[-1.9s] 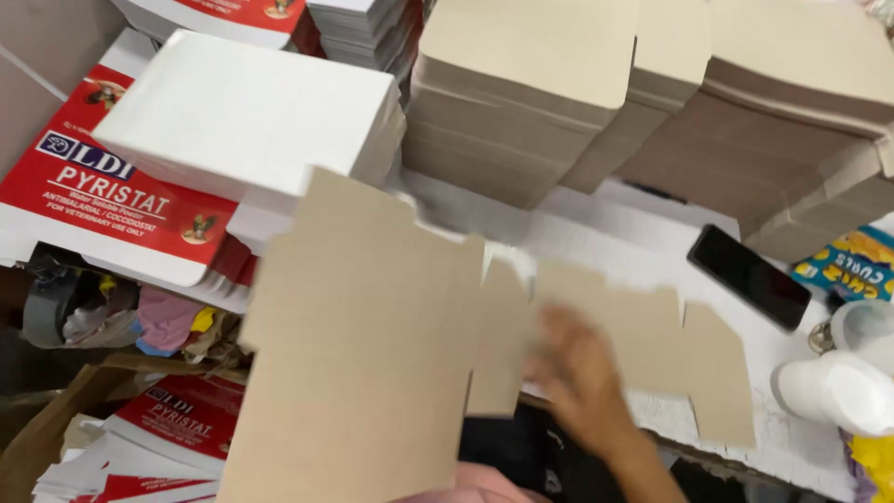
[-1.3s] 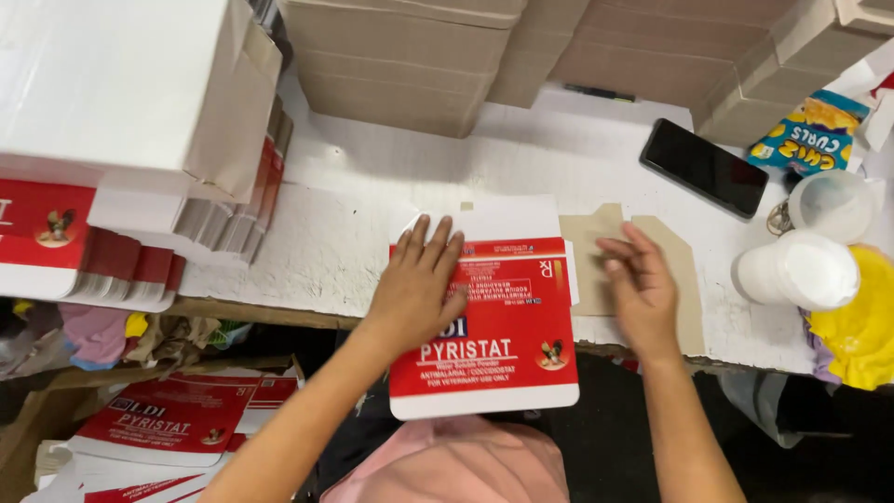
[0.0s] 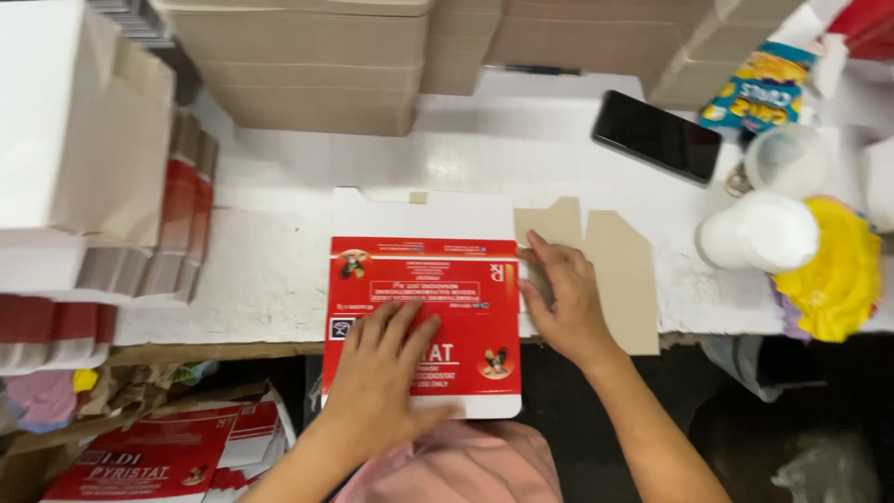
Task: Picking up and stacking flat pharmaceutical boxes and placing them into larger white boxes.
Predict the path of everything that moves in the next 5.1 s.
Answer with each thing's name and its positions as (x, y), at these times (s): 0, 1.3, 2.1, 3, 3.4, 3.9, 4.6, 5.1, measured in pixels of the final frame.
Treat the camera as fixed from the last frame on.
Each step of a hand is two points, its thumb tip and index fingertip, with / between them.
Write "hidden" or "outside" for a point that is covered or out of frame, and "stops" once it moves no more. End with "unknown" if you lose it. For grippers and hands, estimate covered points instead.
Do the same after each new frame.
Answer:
red and white Pyristat carton blank: (454, 305) (466, 299) (420, 306) (430, 304) (397, 307) (403, 299) (385, 315) (370, 303)
left hand: (442, 389)/(426, 309) (426, 412)/(440, 323) (431, 411)/(436, 332) (431, 410)/(434, 337) (423, 414)/(432, 333) (442, 429)/(431, 330) (513, 316)/(511, 265) (510, 313)/(507, 263)
right hand: (525, 282)/(532, 230) (738, 264)/(792, 236) (534, 267)/(520, 250) (610, 288)/(620, 245) (561, 298)/(597, 226) (523, 290)/(543, 238) (534, 168)/(570, 75) outside

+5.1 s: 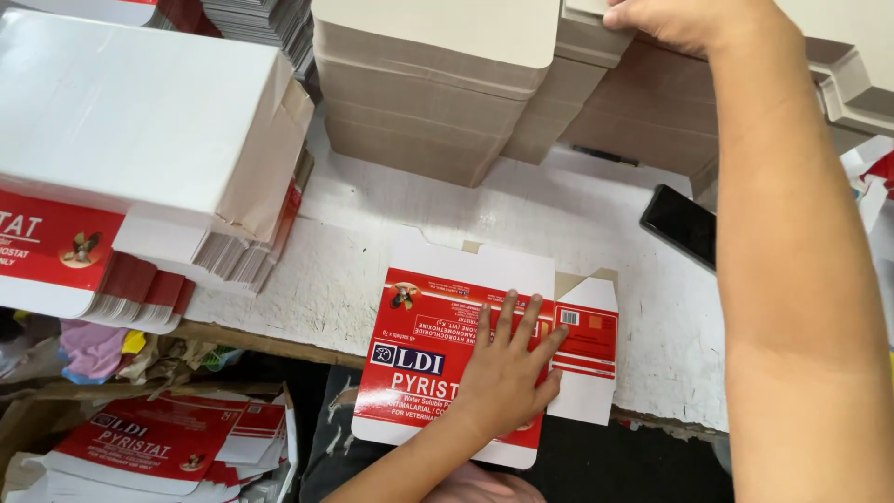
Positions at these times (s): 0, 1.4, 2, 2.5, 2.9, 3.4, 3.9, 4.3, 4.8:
red and white Pyristat carton blank: (475, 347) (475, 445) (475, 445) hidden hidden hidden hidden hidden hidden
red and white Pyristat carton blank: (489, 25) (353, 326) (348, 312) (495, 340) (493, 346) (488, 346) (487, 359) stops
left hand: (556, 374)/(560, 327) (551, 378)/(545, 358) (281, 427)/(251, 402) (458, 466)/(458, 363) (440, 374)/(427, 303) (445, 416)/(445, 325) (450, 480)/(459, 378) stops
right hand: (607, 12)/(622, 9) (571, 374)/(587, 323) (565, 378)/(581, 317) (605, 357)/(647, 300) (572, 356)/(618, 301) (566, 360)/(608, 305) (581, 352)/(567, 322) (582, 344)/(563, 318) (612, 401)/(601, 372)

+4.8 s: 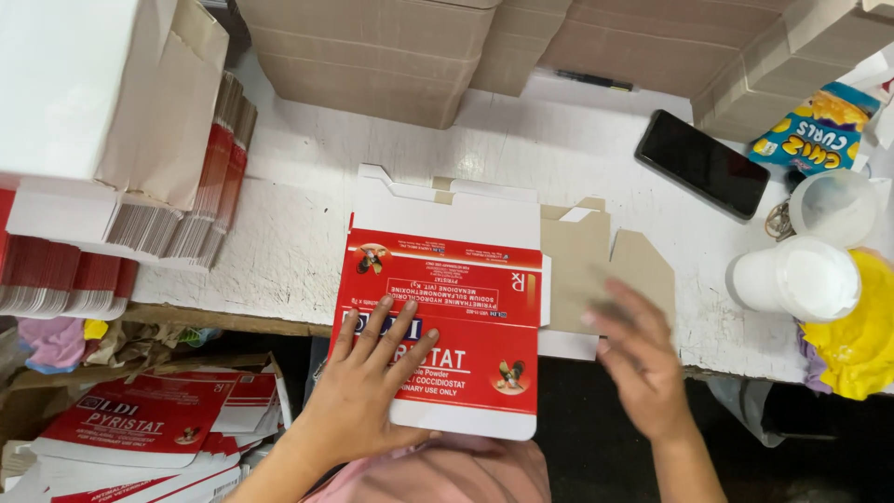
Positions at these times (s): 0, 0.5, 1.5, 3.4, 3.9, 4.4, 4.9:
red and white Pyristat carton blank: (468, 307) (455, 294) (439, 292) (393, 309) (408, 394) (408, 394) hidden
red and white Pyristat carton blank: hidden hidden hidden outside (291, 285) (296, 262) (435, 309)
left hand: (434, 434)/(433, 329) (416, 405)/(422, 323) (414, 413)/(418, 318) (537, 329)/(533, 272) (530, 331)/(510, 320) (431, 419)/(393, 323) outside/(388, 364)
right hand: (600, 346)/(589, 317) (656, 281)/(698, 241) (552, 296)/(586, 235) outside (527, 270)/(515, 228) (518, 271)/(543, 211) (554, 255)/(593, 195)

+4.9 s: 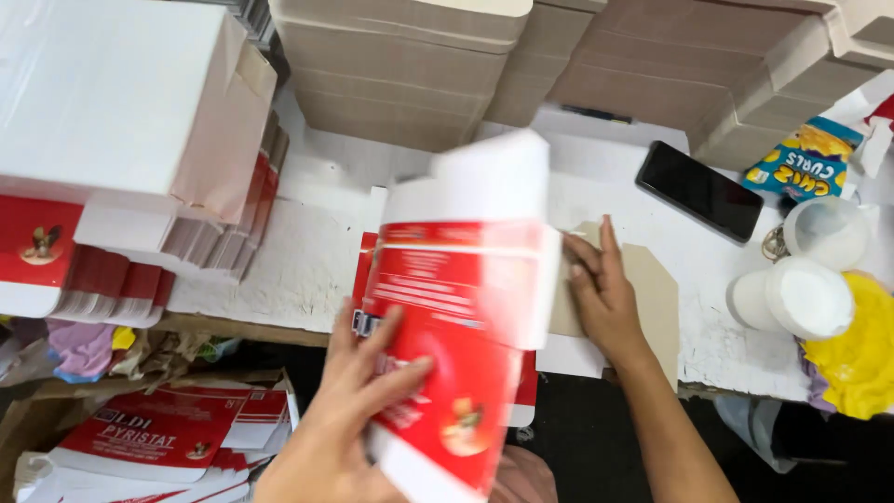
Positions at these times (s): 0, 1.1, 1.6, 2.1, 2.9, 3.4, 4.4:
red and white Pyristat carton blank: (461, 314) (482, 318) (480, 320) (478, 319) (483, 314) (478, 313) (488, 309)
left hand: (433, 488)/(422, 358) (457, 436)/(464, 343) (467, 432)/(459, 338) (471, 433)/(458, 338) (457, 381)/(438, 300) (432, 339)/(409, 274) (435, 333)/(415, 271)
right hand: (567, 270)/(602, 217) (554, 293)/(587, 229) (586, 294)/(581, 253) (582, 296)/(565, 268) (653, 315)/(659, 279) (639, 328)/(659, 266) (683, 290)/(767, 240)

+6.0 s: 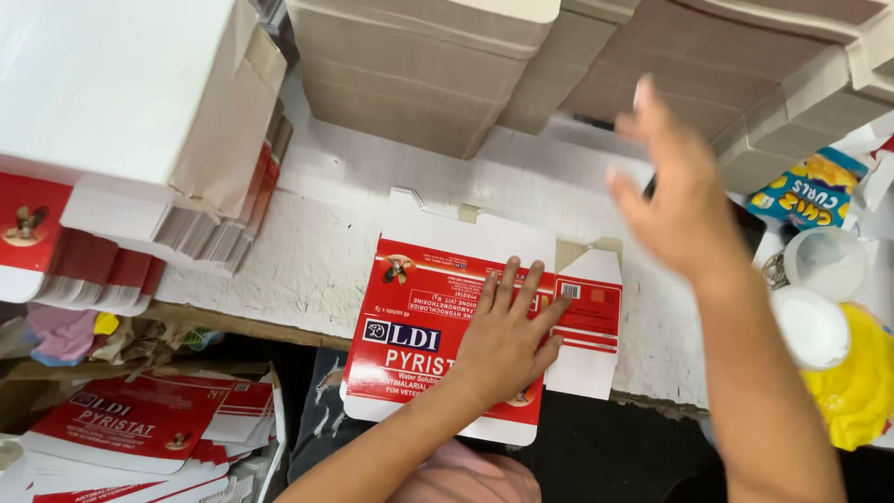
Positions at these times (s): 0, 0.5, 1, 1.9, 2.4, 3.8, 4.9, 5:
red and white Pyristat carton blank: (475, 321) (471, 314) (470, 328) (487, 392) (487, 392) hidden hidden hidden
red and white Pyristat carton blank: hidden outside (442, 96) (374, 297) (319, 292) (498, 317) stops
left hand: (558, 335)/(565, 291) (557, 332)/(565, 287) (556, 337)/(565, 292) (486, 320)/(486, 302) (450, 392)/(458, 337) (466, 431)/(468, 334) (459, 439)/(464, 344) (458, 437)/(464, 344)
right hand: (612, 174)/(647, 87) outside unknown

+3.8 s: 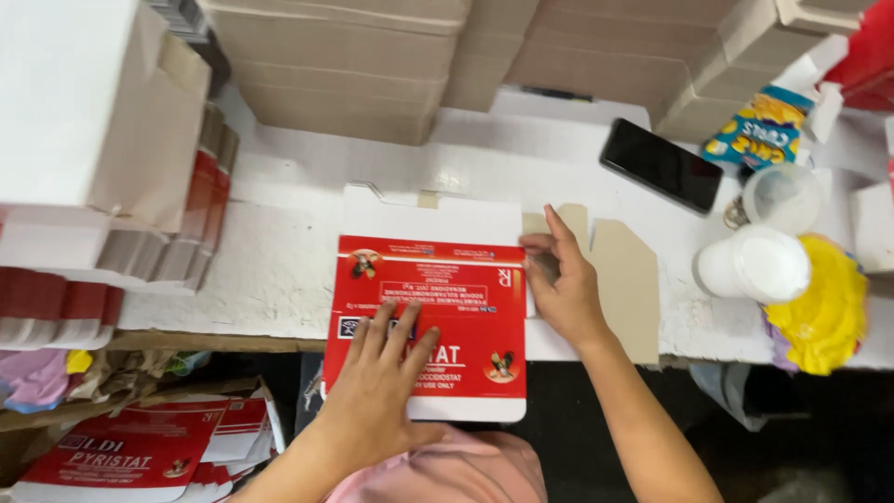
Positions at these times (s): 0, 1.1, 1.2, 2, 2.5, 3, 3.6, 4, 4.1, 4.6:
left hand: (442, 421)/(432, 325) (438, 429)/(430, 336) (436, 427)/(430, 336) (442, 437)/(431, 344) (441, 433)/(431, 342) (434, 422)/(430, 342) (433, 424)/(428, 338) (463, 393)/(438, 322) (505, 354)/(489, 290) (536, 321)/(529, 268)
right hand: (527, 264)/(550, 207) (745, 300)/(772, 276) (756, 304)/(759, 281) (546, 278)/(534, 262) (571, 335)/(553, 313) (592, 321)/(639, 245) (532, 303)/(559, 252) (530, 301)/(556, 250) (534, 299)/(557, 248) (538, 297)/(562, 248)

